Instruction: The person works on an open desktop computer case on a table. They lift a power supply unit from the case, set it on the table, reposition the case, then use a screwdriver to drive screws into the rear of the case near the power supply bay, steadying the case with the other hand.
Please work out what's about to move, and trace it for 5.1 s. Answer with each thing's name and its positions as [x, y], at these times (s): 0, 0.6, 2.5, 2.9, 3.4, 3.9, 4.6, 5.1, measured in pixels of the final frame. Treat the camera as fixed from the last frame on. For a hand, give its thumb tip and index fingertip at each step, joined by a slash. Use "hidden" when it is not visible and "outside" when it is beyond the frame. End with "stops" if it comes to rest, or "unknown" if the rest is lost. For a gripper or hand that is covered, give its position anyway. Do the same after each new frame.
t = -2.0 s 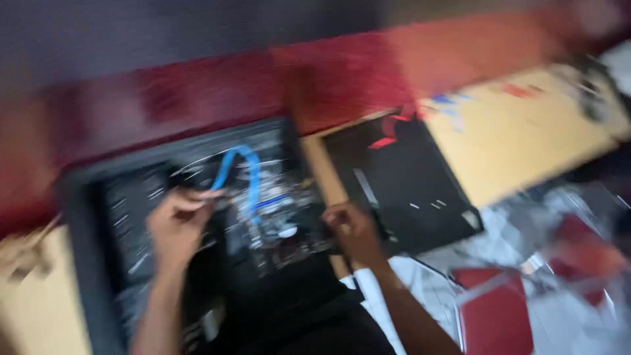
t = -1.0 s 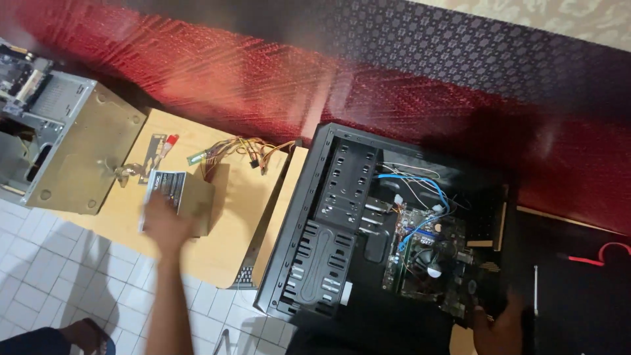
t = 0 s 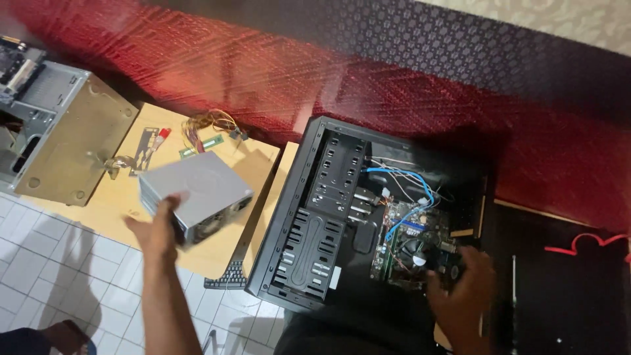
grey power supply unit: [195, 195] [166, 127] hidden [445, 296] [417, 301] [419, 303] [413, 312] [401, 304]
multicolored power cable bundle: [210, 128] [151, 54] hidden [296, 212] [280, 211] [295, 221] [314, 250] [322, 254]
left hand: [177, 197]/[122, 224] [132, 147]/[126, 141] [206, 136]/[202, 142] [199, 231]/[197, 230] [372, 322]/[396, 248] [389, 321]/[402, 267] [290, 245]/[327, 220] [307, 239]/[334, 238]
right hand: [434, 272]/[461, 249] [371, 264]/[382, 229] unknown

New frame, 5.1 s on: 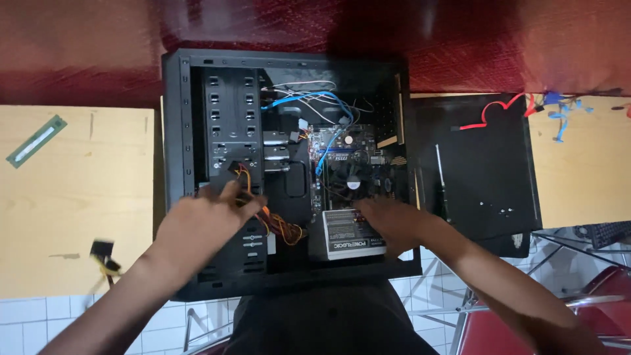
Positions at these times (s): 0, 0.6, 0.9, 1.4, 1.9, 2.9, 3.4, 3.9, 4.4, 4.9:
multicolored power cable bundle: [261, 210] [299, 197] [310, 193] [320, 223] [331, 211] [301, 153] [293, 156] [294, 160] stops
left hand: [221, 221]/[254, 206] [308, 205]/[309, 202] [393, 198]/[395, 189] [331, 190]/[378, 180] [325, 163]/[357, 116] [303, 183]/[303, 179] [303, 178]/[300, 171] [307, 208]/[295, 196] [309, 219]/[301, 225] [317, 212]/[298, 205]
right hand: [386, 261]/[355, 207] [377, 240]/[343, 213] [335, 215]/[285, 219] [325, 211]/[299, 196] [334, 200]/[326, 183] [312, 144]/[315, 142] [280, 139]/[287, 118] [307, 148]/[316, 141] [306, 152]/[307, 141] [315, 146]/[312, 145]

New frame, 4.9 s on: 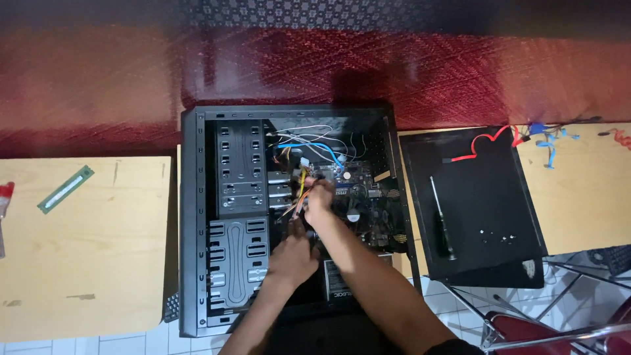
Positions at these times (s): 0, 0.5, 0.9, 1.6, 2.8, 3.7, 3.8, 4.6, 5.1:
grey power supply unit: [343, 280] [343, 280] [343, 280] [343, 280] [343, 280] [372, 278] [373, 277] [367, 280] [366, 281]
multicolored power cable bundle: [299, 200] [297, 203] [300, 199] [294, 236] [297, 207] stops
left hand: [320, 246]/[303, 241] [318, 258]/[305, 256] [309, 255]/[318, 226] [311, 185]/[308, 184] [358, 247]/[350, 214] [380, 266]/[374, 255] [383, 261]/[380, 259] [377, 270]/[344, 244] [377, 271]/[351, 254]
right hand: [318, 184]/[316, 184] [303, 190]/[296, 177] [342, 161]/[341, 144] [399, 231]/[410, 211] [435, 227]/[435, 216] [404, 261]/[392, 265] [404, 261]/[392, 266] [401, 262]/[391, 261] [411, 261]/[398, 254]

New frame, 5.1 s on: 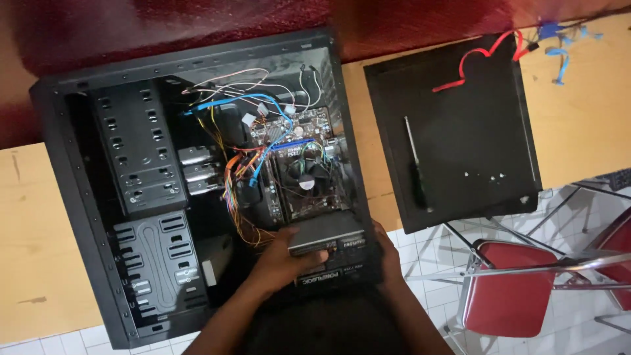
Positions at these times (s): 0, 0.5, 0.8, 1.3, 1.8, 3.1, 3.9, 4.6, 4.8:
left hand: [324, 256]/[302, 229] [319, 247]/[304, 229] [313, 242]/[308, 236] [322, 252]/[306, 232] [320, 243]/[307, 226] stops
right hand: [374, 228]/[361, 219] [374, 234]/[356, 222] [372, 234]/[357, 218] [374, 233]/[363, 220] [374, 253]/[378, 220] [372, 252]/[373, 223] [374, 249]/[375, 223] stops

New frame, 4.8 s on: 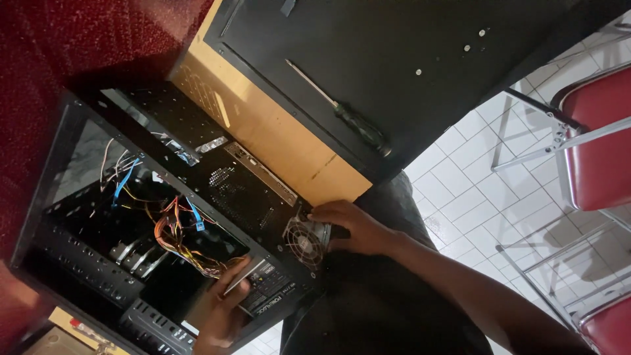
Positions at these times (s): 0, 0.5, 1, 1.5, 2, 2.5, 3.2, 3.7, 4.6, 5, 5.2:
grey power supply unit: [268, 278] [267, 278] [259, 281] [260, 277] [248, 303] [248, 303] [248, 303] [248, 303] [248, 303] [260, 273] [266, 269]
dark-handled screwdriver: [338, 107] [338, 107] [338, 107] [338, 107] [338, 107] [338, 107] [348, 237] [329, 295] [337, 272] [360, 215] [372, 204]
small silver screw: [418, 72] [418, 72] [418, 72] [358, 176] [293, 287] [294, 285] [278, 292] [292, 276] [323, 222] [332, 167] [326, 161]
left hand: [248, 282]/[249, 259] [246, 278]/[248, 261] [234, 287]/[239, 263] [234, 283]/[230, 262] [276, 347]/[264, 338] [269, 353]/[264, 346] outside outside [235, 339]/[211, 320] [237, 299]/[228, 261] [258, 282]/[252, 248]
right hand: [325, 246]/[310, 218] [349, 213]/[331, 198] [427, 75]/[431, 59] [342, 173]/[342, 169] [277, 342]/[278, 329] [283, 336]/[276, 325] [356, 250]/[334, 222] [363, 303]/[332, 287] [353, 290]/[335, 258] [388, 244]/[371, 209] [392, 230]/[377, 197]

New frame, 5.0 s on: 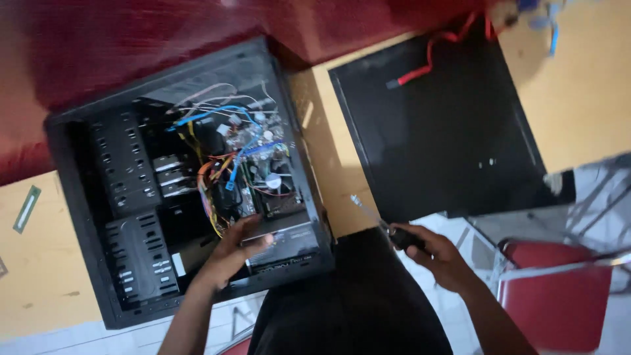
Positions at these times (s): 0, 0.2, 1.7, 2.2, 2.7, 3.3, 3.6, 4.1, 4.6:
grey power supply unit: [279, 240] [278, 242] [275, 250] [267, 258] [272, 254] [269, 252] [260, 263] stops
dark-handled screwdriver: [387, 226] [399, 222] [386, 199] [389, 200] [390, 206] [389, 203] [387, 202] [395, 200] [394, 199]
small silver screw: [354, 198] [354, 190] [319, 209] [319, 213] [320, 230] [318, 223] [318, 220] [324, 216] [323, 214]
left hand: [268, 241]/[260, 216] [281, 242]/[277, 219] [277, 246]/[271, 227] [262, 247]/[258, 233] [265, 243]/[265, 229] [257, 242]/[264, 229] [257, 250]/[244, 235] [259, 263]/[251, 243] [261, 263]/[254, 243]
right hand: [407, 250]/[395, 227] [411, 243]/[400, 222] [399, 211]/[391, 196] [400, 211]/[390, 199] [398, 219]/[391, 203] [398, 217]/[390, 203] [398, 216]/[390, 202] [405, 212]/[397, 200] [403, 211]/[395, 199]

